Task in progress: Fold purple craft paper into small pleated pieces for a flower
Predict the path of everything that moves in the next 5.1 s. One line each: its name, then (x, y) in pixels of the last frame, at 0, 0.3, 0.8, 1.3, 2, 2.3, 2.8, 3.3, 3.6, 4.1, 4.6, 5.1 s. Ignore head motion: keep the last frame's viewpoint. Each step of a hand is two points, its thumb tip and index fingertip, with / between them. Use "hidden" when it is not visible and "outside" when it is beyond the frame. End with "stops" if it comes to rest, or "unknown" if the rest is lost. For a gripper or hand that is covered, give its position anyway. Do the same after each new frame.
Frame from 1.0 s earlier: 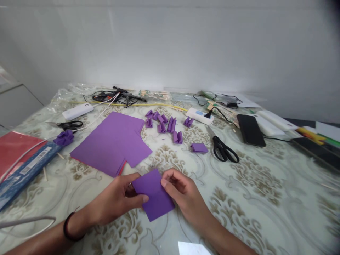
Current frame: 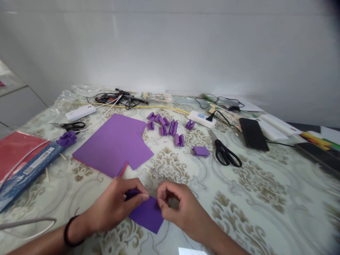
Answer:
small purple paper sheet: (146, 212) (142, 198) (147, 204) (149, 211) (141, 202) (144, 200) (149, 210) (150, 212) (155, 204) (150, 216) (143, 201) (146, 202)
left hand: (149, 194)/(148, 202) (142, 180)/(139, 189) (147, 188)/(146, 196) (149, 199)/(151, 202) (141, 191)/(141, 195) (143, 187)/(142, 192) (147, 198)/(148, 203) (143, 204)/(144, 206) (137, 193)/(137, 194) (149, 201)/(149, 208) (142, 184)/(141, 192) (144, 183)/(143, 192)
right hand: (160, 203)/(161, 206) (165, 194)/(167, 195) (157, 193)/(160, 198) (155, 201)/(156, 205) (161, 195)/(164, 200) (164, 186)/(165, 191) (156, 200)/(158, 206) (158, 204)/(160, 210) (161, 195)/(164, 202) (155, 203)/(157, 208) (162, 192)/(165, 197) (157, 188)/(161, 195)

